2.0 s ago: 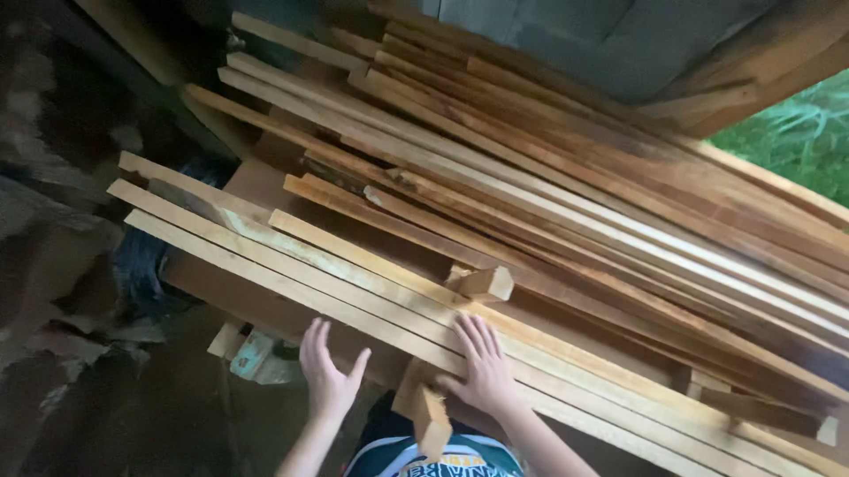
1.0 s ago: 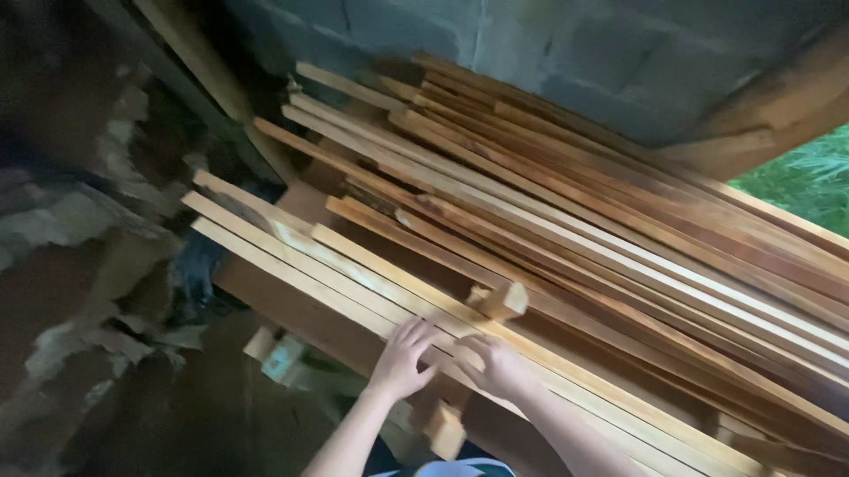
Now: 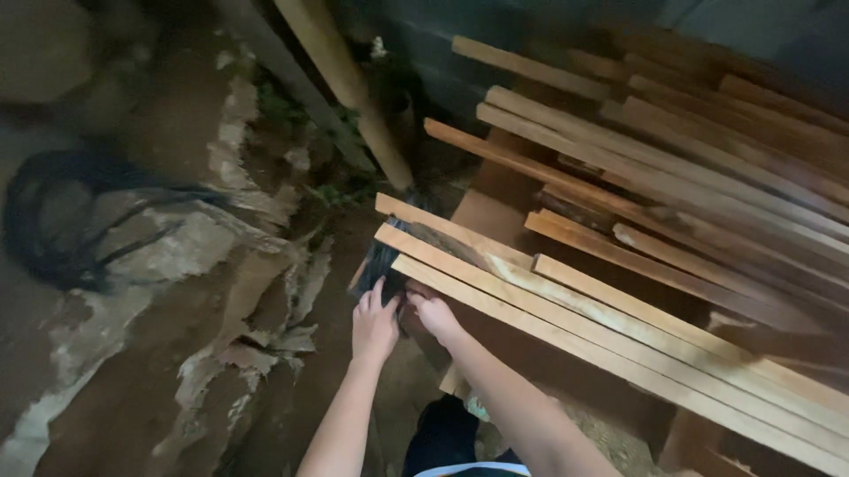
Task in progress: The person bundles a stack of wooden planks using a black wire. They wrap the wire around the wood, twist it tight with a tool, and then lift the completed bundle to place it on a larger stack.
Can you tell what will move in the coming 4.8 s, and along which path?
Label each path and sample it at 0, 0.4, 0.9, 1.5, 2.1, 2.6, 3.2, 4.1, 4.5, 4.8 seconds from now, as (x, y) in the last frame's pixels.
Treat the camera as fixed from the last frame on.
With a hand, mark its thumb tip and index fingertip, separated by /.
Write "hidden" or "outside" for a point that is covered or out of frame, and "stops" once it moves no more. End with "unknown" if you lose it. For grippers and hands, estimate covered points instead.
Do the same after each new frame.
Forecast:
black tie strap: (405, 299) (458, 343) (695, 268) (657, 343) (650, 371) (672, 390) (739, 345) (706, 317) (691, 362) (712, 353)
left hand: (393, 313)/(400, 300) (400, 308)/(401, 295) (416, 304)/(409, 286) (538, 355)/(551, 362) (553, 372)/(559, 370) (591, 390)/(590, 393) (667, 446)/(669, 463) (684, 432)/(689, 430) (723, 400)/(722, 397) (745, 411)/(741, 408)
right hand: (402, 287)/(405, 291) (497, 361)/(485, 333) (684, 289)/(687, 259) (633, 285)/(627, 278) (620, 296)/(626, 305) (658, 340)/(659, 311) (698, 378)/(710, 379) (700, 336)/(696, 325) (677, 358)/(682, 351) (693, 353)/(691, 345)

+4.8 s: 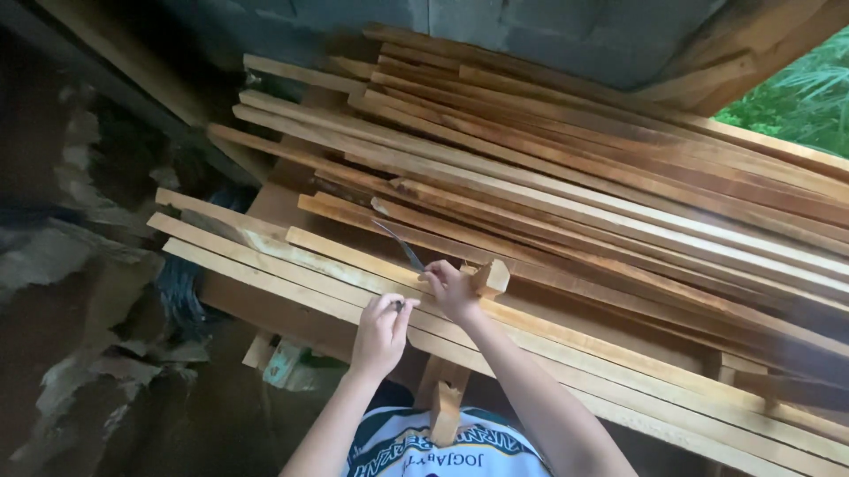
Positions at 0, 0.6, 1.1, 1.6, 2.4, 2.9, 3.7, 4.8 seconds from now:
black tie strap: (417, 268) (426, 260) (402, 310) (406, 296) (408, 276) (407, 290) (407, 287) (414, 286)
left hand: (410, 305)/(420, 305) (395, 311)/(405, 308) (414, 285)/(406, 295) (400, 269)/(405, 276) (421, 272)/(419, 268) (415, 271)/(411, 270) (413, 271)/(409, 266) (432, 297)/(421, 311)
right hand: (427, 275)/(427, 269) (425, 266)/(427, 262) (400, 292)/(400, 295) (410, 277)/(412, 292) (419, 253)/(416, 267) (417, 262)/(419, 258) (418, 280)/(416, 271) (419, 260)/(417, 270)

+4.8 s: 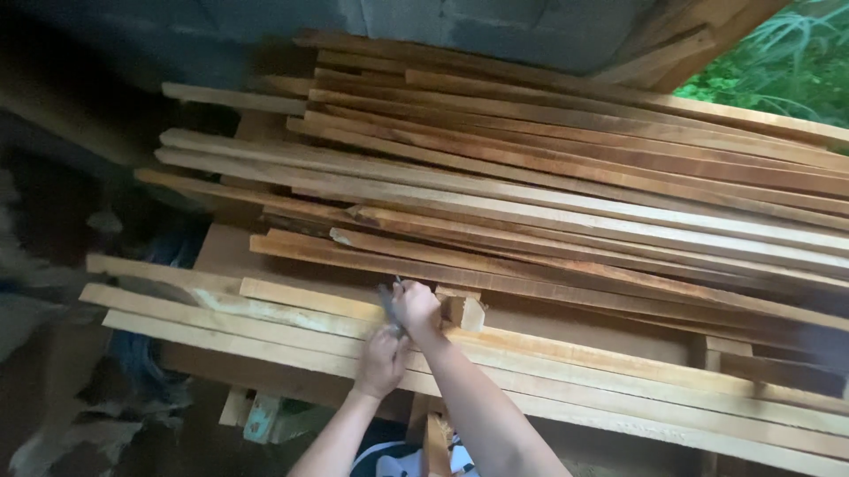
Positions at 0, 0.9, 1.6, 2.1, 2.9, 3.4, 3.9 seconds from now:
black tie strap: (395, 318) (397, 319) (390, 317) (400, 322) (395, 318) (393, 317) (387, 335)
left hand: (413, 335)/(404, 351) (413, 339)/(409, 342) (413, 341)/(404, 350) (414, 340)/(407, 348) (414, 340)/(405, 348) (403, 345)/(405, 346) (381, 343)/(379, 313)
right hand: (398, 285)/(398, 294) (401, 281)/(408, 288) (391, 303)/(400, 316) (398, 299)/(407, 312) (393, 298)/(407, 310) (402, 302)/(405, 310) (402, 300)/(404, 310)

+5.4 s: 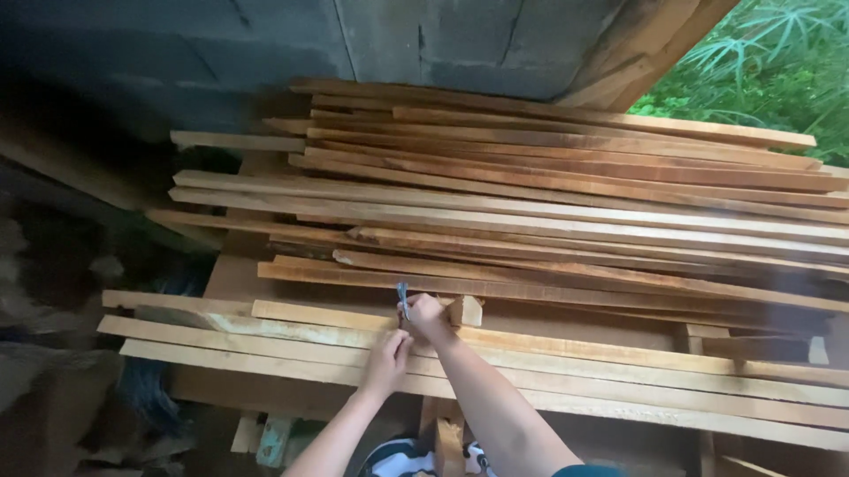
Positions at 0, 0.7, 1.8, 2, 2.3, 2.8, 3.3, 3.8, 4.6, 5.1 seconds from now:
black tie strap: (403, 315) (397, 341) (408, 332) (409, 331) (406, 330) (402, 327) (401, 324) stops
left hand: (411, 340)/(410, 343) (397, 334)/(400, 325) (406, 333)/(402, 349) (402, 342)/(403, 342) (404, 340)/(402, 345) (404, 336)/(401, 352) (398, 331)/(403, 344) (388, 290)/(391, 296) (392, 319)/(392, 317) (392, 320)/(391, 319)
right hand: (401, 307)/(403, 311) (403, 310)/(404, 314) (395, 309)/(399, 315) (397, 304)/(400, 313) (394, 291)/(390, 303) (395, 320)/(395, 313) (396, 311)/(398, 318) (398, 314)/(399, 313) (398, 307)/(399, 312) (399, 317)/(394, 315)

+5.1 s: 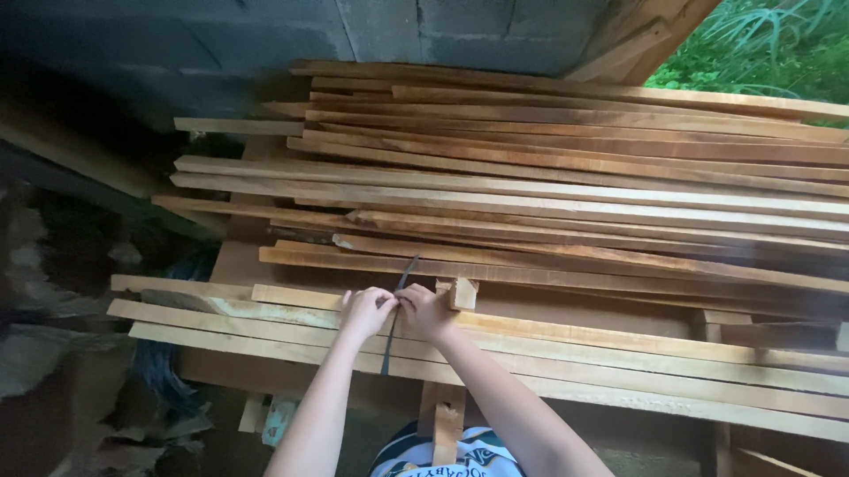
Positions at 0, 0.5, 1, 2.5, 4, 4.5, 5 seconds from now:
left hand: (393, 302)/(393, 302) (394, 298)/(392, 298) (394, 282)/(390, 284) (402, 294)/(396, 294) (376, 353)/(399, 349) (388, 359)/(401, 355) (386, 354)/(389, 363)
right hand: (399, 300)/(395, 298) (398, 306)/(403, 299) (401, 321)/(408, 317) (390, 264)/(385, 273) (396, 316)/(394, 298) (454, 365)/(455, 332) (463, 393)/(462, 340)

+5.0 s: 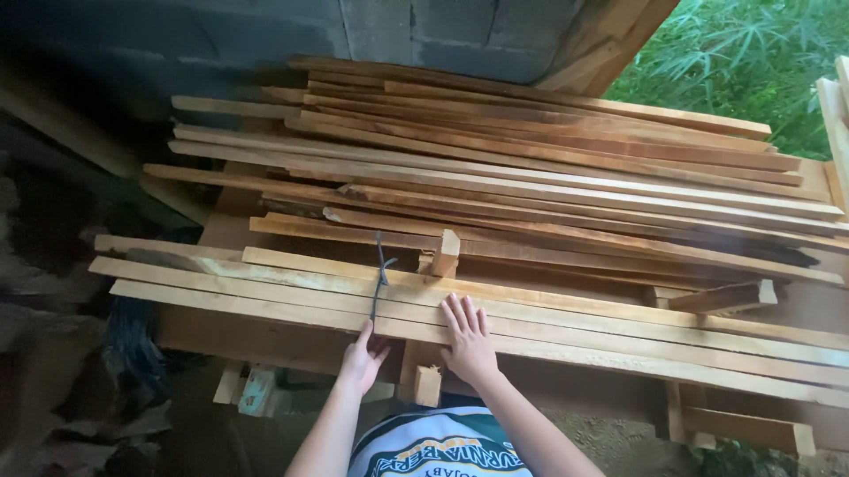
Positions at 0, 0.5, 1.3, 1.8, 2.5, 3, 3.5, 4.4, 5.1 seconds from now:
black tie strap: hidden hidden hidden hidden hidden (190, 332) (202, 344) (376, 298) (547, 327)
left hand: (371, 316)/(371, 331) (373, 323)/(384, 324) (364, 317)/(380, 313) (366, 313)/(373, 312) (224, 337)/(225, 333) (152, 344)/(153, 337) (167, 339)/(169, 333) (367, 313)/(367, 305) (467, 318)/(460, 305)
right hand: (443, 353)/(443, 303) (459, 348)/(451, 282) (358, 292)/(385, 290) (354, 286)/(374, 265) (215, 331)/(211, 323) (208, 339)/(195, 321) (218, 345)/(221, 337) (414, 315)/(407, 320) (558, 348)/(537, 367)

